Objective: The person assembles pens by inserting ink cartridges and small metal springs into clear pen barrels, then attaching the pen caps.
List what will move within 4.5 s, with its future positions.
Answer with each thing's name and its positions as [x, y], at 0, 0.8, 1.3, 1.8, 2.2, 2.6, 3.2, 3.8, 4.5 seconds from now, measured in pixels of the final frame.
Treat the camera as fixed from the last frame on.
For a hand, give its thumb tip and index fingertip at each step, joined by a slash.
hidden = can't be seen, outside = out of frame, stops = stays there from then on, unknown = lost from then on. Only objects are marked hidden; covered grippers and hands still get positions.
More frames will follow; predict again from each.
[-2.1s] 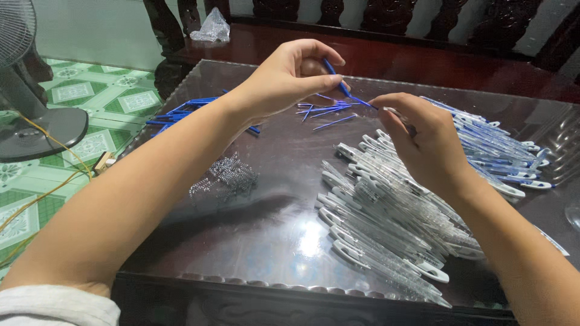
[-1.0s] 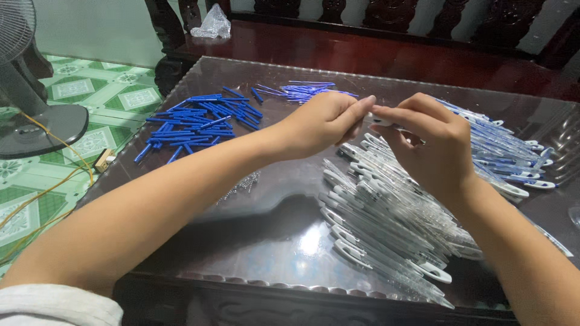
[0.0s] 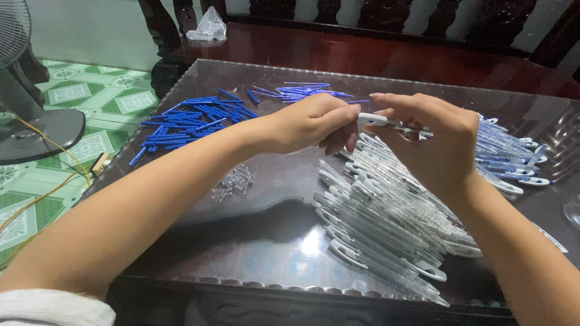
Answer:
clear pen barrel with white clip: [391, 125] [442, 118] hidden hidden hidden hidden hidden hidden hidden
clear pen barrel with white clip: hidden hidden hidden [421, 137] [440, 154] [457, 152] [440, 154] [442, 147] [357, 130]
left hand: [362, 109]/[352, 151] [298, 117]/[282, 120] [302, 134]/[321, 127] [332, 155]/[330, 147] [327, 155]/[328, 154] [350, 135]/[345, 133] [408, 177]/[418, 169] [402, 161]/[409, 157] [352, 78]/[352, 73]
right hand: [365, 125]/[375, 101] [424, 122]/[427, 110] [393, 152]/[389, 149] [400, 127]/[387, 126] [412, 91]/[400, 73] [482, 58]/[463, 50] [553, 75]/[536, 67] [555, 77]/[532, 102] [390, 125]/[382, 105]

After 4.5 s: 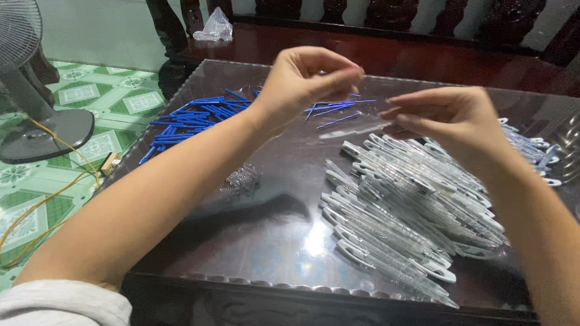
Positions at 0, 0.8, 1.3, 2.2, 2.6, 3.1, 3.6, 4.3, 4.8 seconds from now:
clear pen barrel with white clip: [362, 129] [360, 117] [354, 120] [371, 101] [376, 97] [425, 56] [475, 47] [423, 89] [405, 100]
thin blue ink cartridge: [338, 120] [338, 120] [338, 120] [338, 120] [338, 120] [338, 120] [355, 117] [407, 103] [397, 106]
left hand: [358, 76]/[358, 71] [213, 279]/[224, 244] [219, 272]/[224, 267] [311, 107]/[326, 98] [331, 86]/[340, 84] [341, 123]/[334, 108] [321, 124]/[325, 127] [283, 131]/[288, 119] [254, 130]/[258, 123]
right hand: [397, 124]/[388, 103] [391, 110]/[385, 101] [387, 111]/[381, 106] [404, 97]/[401, 86] [398, 108]/[394, 95] [423, 90]/[425, 81] [424, 92]/[433, 86] [387, 101]/[383, 113] [380, 108]/[368, 114]

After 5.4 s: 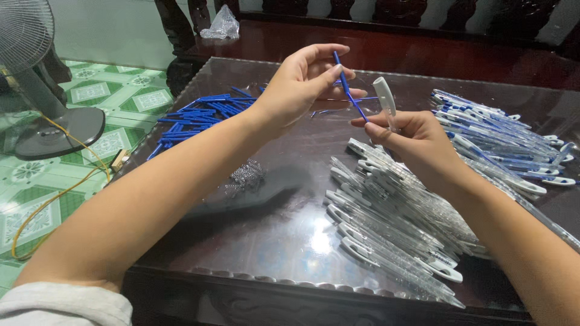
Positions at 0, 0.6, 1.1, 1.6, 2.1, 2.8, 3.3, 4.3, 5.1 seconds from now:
clear pen barrel with white clip: [390, 111] [391, 109] [394, 103] [390, 104] [388, 99] [385, 101] [391, 96] [376, 121] [375, 118]
thin blue ink cartridge: hidden hidden hidden hidden [345, 65] [347, 65] [356, 68] hidden hidden
blue tubular pen cap: [342, 72] [342, 73] [340, 66] [345, 74] [299, 19] [300, 22] [326, 44] hidden hidden
left hand: [344, 67]/[350, 50] [340, 66]/[347, 52] [340, 59]/[342, 43] [366, 98]/[355, 63] [323, 31]/[302, 17] [324, 36]/[305, 20] [319, 35]/[326, 28] [353, 102]/[329, 128] [354, 91]/[334, 118]
right hand: [367, 127]/[354, 126] [368, 125]/[353, 128] [370, 124]/[356, 128] [370, 124]/[359, 119] [393, 102]/[372, 111] [392, 104]/[369, 113] [396, 104]/[385, 105] [385, 129]/[372, 120] [387, 126]/[376, 116]

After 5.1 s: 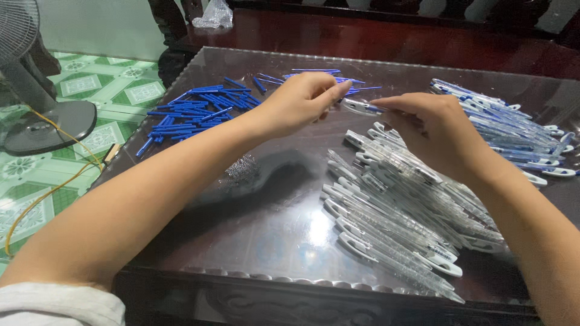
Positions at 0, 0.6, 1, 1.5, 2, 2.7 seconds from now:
clear pen barrel with white clip: [373, 110] [382, 107] [384, 110] [441, 88] [472, 99] hidden
left hand: [352, 83]/[331, 111] [351, 95]/[348, 100] [354, 95]/[335, 115] [339, 91]/[323, 95] [282, 106]/[281, 95] [298, 108]/[302, 109]
right hand: [386, 118]/[374, 108] [393, 112]/[382, 107] [391, 115]/[379, 109] [444, 91]/[442, 83] [462, 107]/[468, 90] [379, 148]/[379, 144]

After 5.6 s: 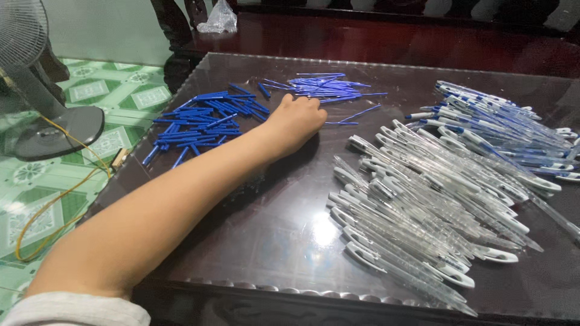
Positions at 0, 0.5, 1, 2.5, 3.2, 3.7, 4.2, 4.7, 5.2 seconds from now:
clear pen barrel with white clip: hidden hidden hidden [394, 95] [382, 125] [373, 133] [365, 130] [362, 122] [363, 123]
thin blue ink cartridge: [337, 123] [333, 123] hidden [287, 7] [284, 158] [290, 142] [330, 47] [348, 59] [350, 61]
small metal spring: hidden hidden hidden hidden hidden hidden [320, 105] [328, 111] [328, 114]
left hand: [308, 122]/[313, 120] [300, 122]/[309, 118] [291, 105]/[306, 100] [319, 46]/[322, 54] [250, 175]/[255, 163] [262, 157]/[266, 144] [325, 97]/[312, 95] [331, 104]/[322, 102] [333, 108]/[325, 105]

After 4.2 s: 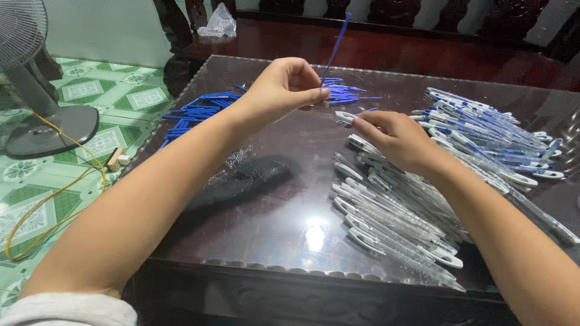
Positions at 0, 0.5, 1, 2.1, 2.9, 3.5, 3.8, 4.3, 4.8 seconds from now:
clear pen barrel with white clip: [364, 124] [362, 116] [364, 116] [351, 127] [367, 107] [367, 108] [369, 119] [375, 123] [385, 114]
thin blue ink cartridge: [336, 49] [352, 59] [354, 61] [353, 44] [317, 43] [328, 51] [336, 72] [339, 84] [357, 75]
left hand: [331, 92]/[319, 90] [336, 99]/[328, 97] [338, 102]/[331, 99] [349, 85]/[345, 90] [339, 66]/[340, 72] [350, 84]/[352, 85] [359, 112]/[358, 100] [352, 84]/[373, 89] [248, 107]/[269, 108]
right hand: [354, 121]/[352, 137] [356, 116]/[357, 133] [355, 114]/[365, 135] [346, 128]/[347, 137] [363, 104]/[363, 123] [362, 104]/[367, 124] [361, 103]/[352, 118] [362, 107]/[364, 119] [373, 98]/[372, 108]

